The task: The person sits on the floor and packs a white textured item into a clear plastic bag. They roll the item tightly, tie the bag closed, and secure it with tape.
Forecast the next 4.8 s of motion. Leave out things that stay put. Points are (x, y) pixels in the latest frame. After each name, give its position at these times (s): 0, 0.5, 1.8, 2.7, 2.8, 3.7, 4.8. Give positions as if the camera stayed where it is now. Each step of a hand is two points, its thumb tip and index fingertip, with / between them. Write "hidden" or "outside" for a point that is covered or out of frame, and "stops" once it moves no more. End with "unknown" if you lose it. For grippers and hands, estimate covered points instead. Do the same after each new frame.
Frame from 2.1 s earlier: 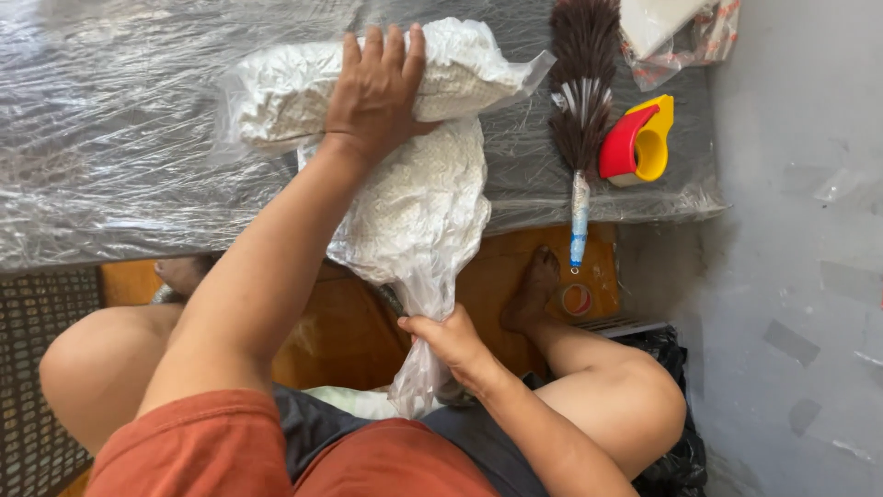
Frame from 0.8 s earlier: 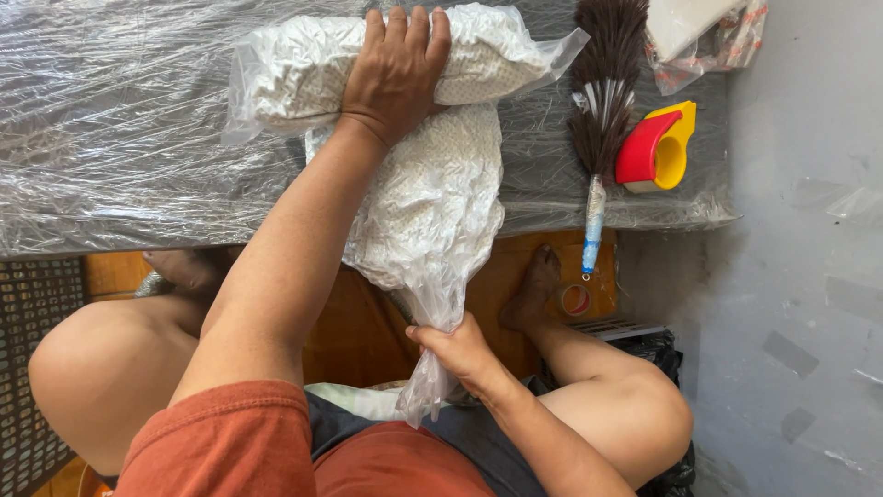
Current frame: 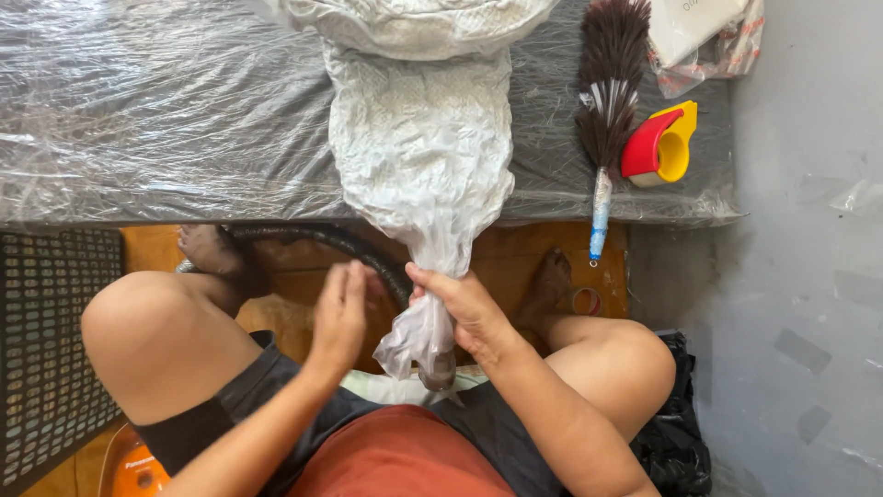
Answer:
white textured pillow in clear plastic bag: (421, 110) (394, 108) (396, 83) (414, 96) (416, 87) (409, 98) (412, 129)
vacuum hose with gray nozzle: (436, 362) (408, 368) (357, 341) (399, 268) (406, 252) (408, 276) (408, 276)
left hand: (355, 265)/(373, 278) (370, 336)/(435, 355) (340, 428)/(382, 407) (367, 237)/(379, 249) (378, 222)/(393, 238) (405, 239)/(416, 240) outside
right hand: (405, 269)/(418, 282) (374, 241)/(380, 252) (397, 204)/(394, 210) (450, 255)/(464, 249) (448, 255)/(465, 249) (445, 257)/(472, 245) (460, 256)/(482, 249)

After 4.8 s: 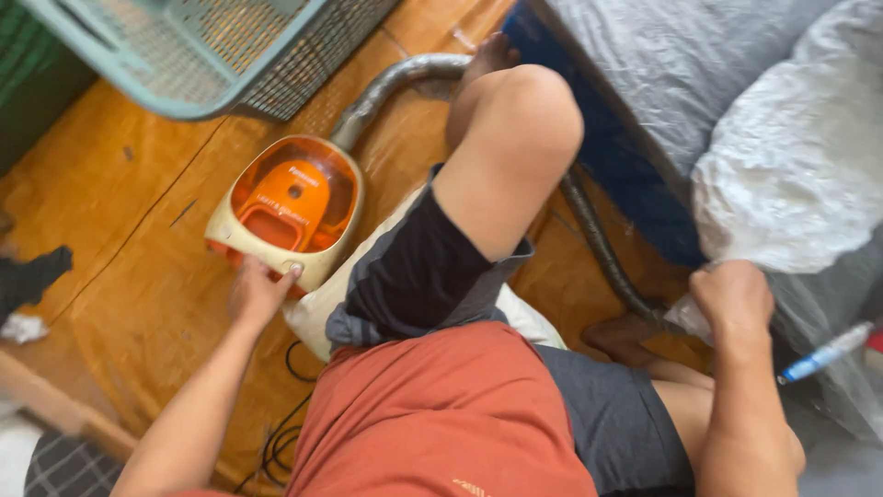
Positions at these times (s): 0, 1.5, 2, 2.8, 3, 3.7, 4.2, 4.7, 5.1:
white textured pillow in clear plastic bag: (807, 152) outside (880, 115) outside outside (842, 127) (866, 178) (848, 167) (842, 151)
left hand: (299, 268)/(271, 272) outside outside/(774, 78) (826, 249)/outside (803, 247)/(857, 178) (718, 245)/(699, 234) (743, 263)/(723, 260) (715, 254)/(704, 249) (697, 247)/(688, 248)
right hand: (709, 277)/(718, 285) (732, 265)/(713, 282) (721, 233)/(711, 225) (716, 223)/(707, 221) (710, 211)/(695, 216) (720, 238)/(690, 240) (723, 254)/(724, 255) outside outside

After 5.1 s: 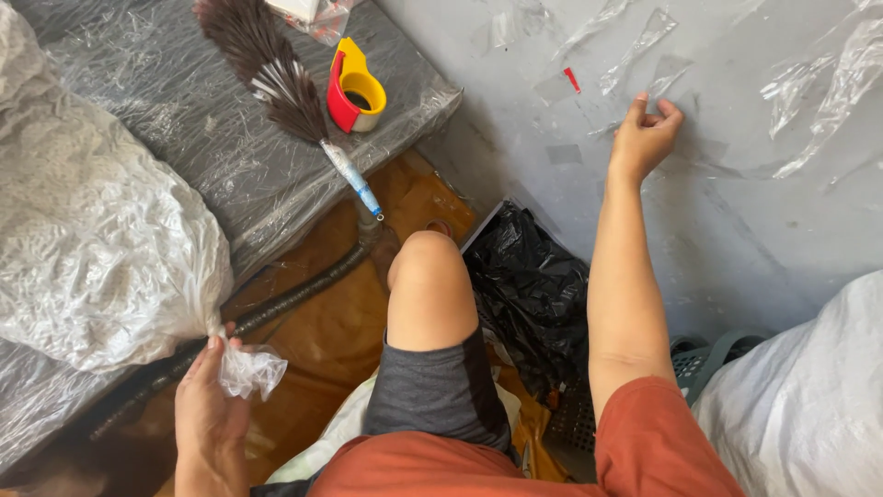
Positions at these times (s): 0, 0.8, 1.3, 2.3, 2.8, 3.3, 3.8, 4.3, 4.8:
white textured pillow in clear plastic bag: (90, 228) (66, 259) (77, 243) (80, 256) (73, 256) (91, 244) (87, 251) (89, 257) (78, 248)
strip of clear tape: (666, 77) (321, 238) (170, 357) (238, 335) (206, 385) (88, 466) (143, 393) (223, 348) (226, 358)
left hand: (218, 336)/(230, 327) (221, 345)/(240, 335) (202, 349)/(247, 334) (210, 337)/(256, 338) (206, 344)/(236, 327) (249, 320)/(259, 312) (231, 338)/(250, 332) (236, 344)/(259, 334) (236, 345)/(249, 331)
right hand: (648, 95)/(657, 103) (377, 240)/(374, 233) (235, 333)/(252, 321) (265, 329)/(264, 331) (196, 391)/(200, 389) (197, 405)/(142, 387) (224, 341)/(221, 347) (262, 322)/(264, 332) (282, 309)/(291, 325)

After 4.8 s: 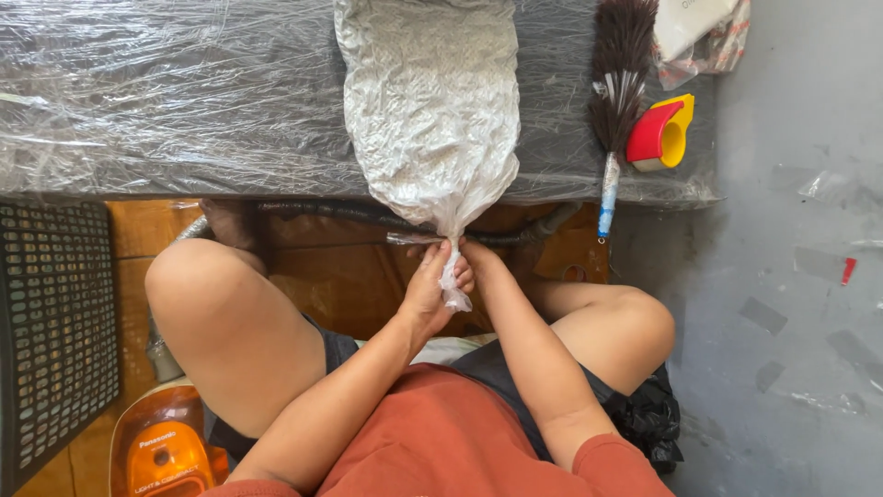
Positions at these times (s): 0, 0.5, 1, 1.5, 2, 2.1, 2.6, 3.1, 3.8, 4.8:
white textured pillow in clear plastic bag: (430, 94) (436, 94) (435, 97) (433, 95) (442, 78) (442, 79) (467, 87) (486, 56) (465, 31) (448, 35)
strip of clear tape: (415, 239) (402, 248) (462, 245) (451, 241) hidden hidden hidden hidden hidden hidden
left hand: (450, 241)/(459, 238) (457, 254)/(449, 237) (453, 241)/(460, 247) (452, 243)/(454, 248) (455, 250)/(451, 245) (458, 248)/(452, 246) (476, 237)/(463, 229) (504, 223)/(502, 143) (446, 166)/(462, 90) (473, 128)/(429, 101)
right hand: (459, 236)/(448, 252) (407, 263)/(409, 243) (484, 242)/(477, 249) (454, 234)/(446, 240) (489, 239)/(474, 212) (479, 244)/(468, 212) (484, 224)/(502, 206) (509, 187)/(534, 178) (460, 158)/(502, 89) (447, 151)/(462, 101)

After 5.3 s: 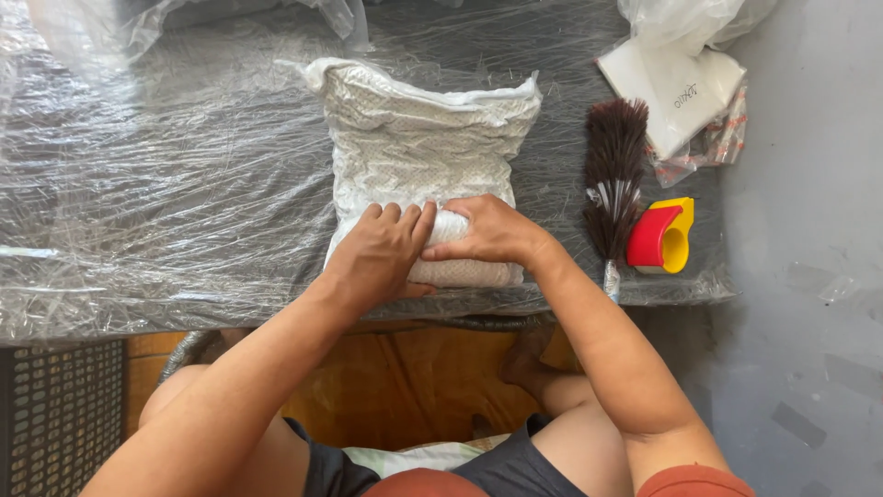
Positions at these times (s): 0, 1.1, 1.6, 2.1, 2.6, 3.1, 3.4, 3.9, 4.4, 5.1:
white textured pillow in clear plastic bag: (425, 177) (424, 159) (420, 150) (425, 142) (423, 132) (433, 125) (433, 118) (435, 113) (435, 110) (433, 119)
left hand: (426, 294)/(432, 201) (432, 260)/(423, 198) (457, 225)/(430, 169) (445, 180)/(427, 164) (444, 131)/(422, 147) (439, 80)/(422, 97) (452, 52)/(425, 72) (442, 48)/(421, 32) (431, 56)/(435, 57) (431, 53)/(414, 54)
right hand: (427, 258)/(438, 226) (443, 268)/(438, 190) (440, 234)/(435, 174) (434, 225)/(445, 146) (443, 156)/(452, 131) (454, 83)/(469, 115) (462, 73)/(484, 98) (448, 46)/(458, 31) (447, 41)/(456, 61) (446, 55)/(447, 64)

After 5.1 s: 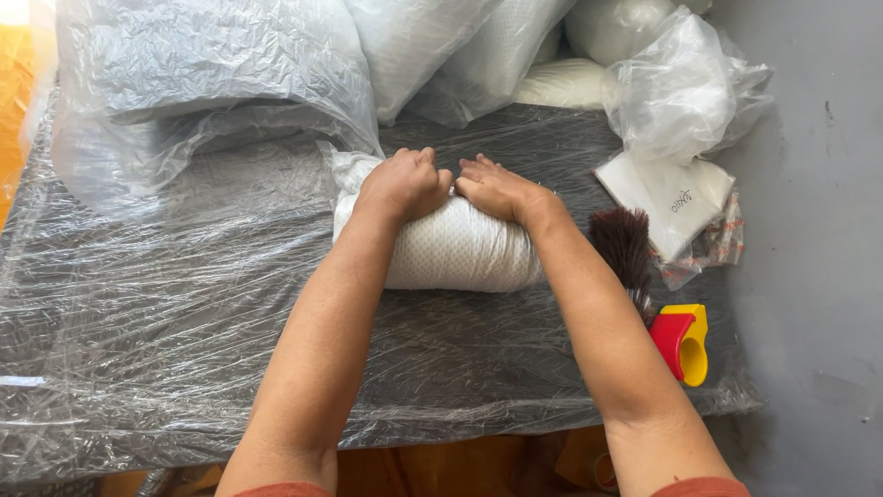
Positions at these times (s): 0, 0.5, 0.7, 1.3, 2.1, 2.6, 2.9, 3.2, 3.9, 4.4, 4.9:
white textured pillow in clear plastic bag: (441, 231) (439, 253) (443, 262) (444, 297) (485, 324) (502, 336) (524, 333) (528, 338) (508, 328) stops
left hand: (440, 173)/(423, 171) (459, 217)/(427, 217) (473, 305)/(432, 221) (433, 373)/(437, 261) (472, 398)/(480, 316) (500, 416)/(513, 346) (499, 406)/(509, 340) (496, 406)/(509, 346) (486, 410)/(506, 344) (490, 413)/(513, 355) (490, 413)/(512, 353)
right hand: (455, 179)/(454, 181) (459, 220)/(470, 217) (464, 239)/(475, 231) (435, 342)/(479, 251) (511, 393)/(515, 322) (538, 364)/(528, 335) (542, 363)/(533, 334) (547, 373)/(540, 342) outside outside outside

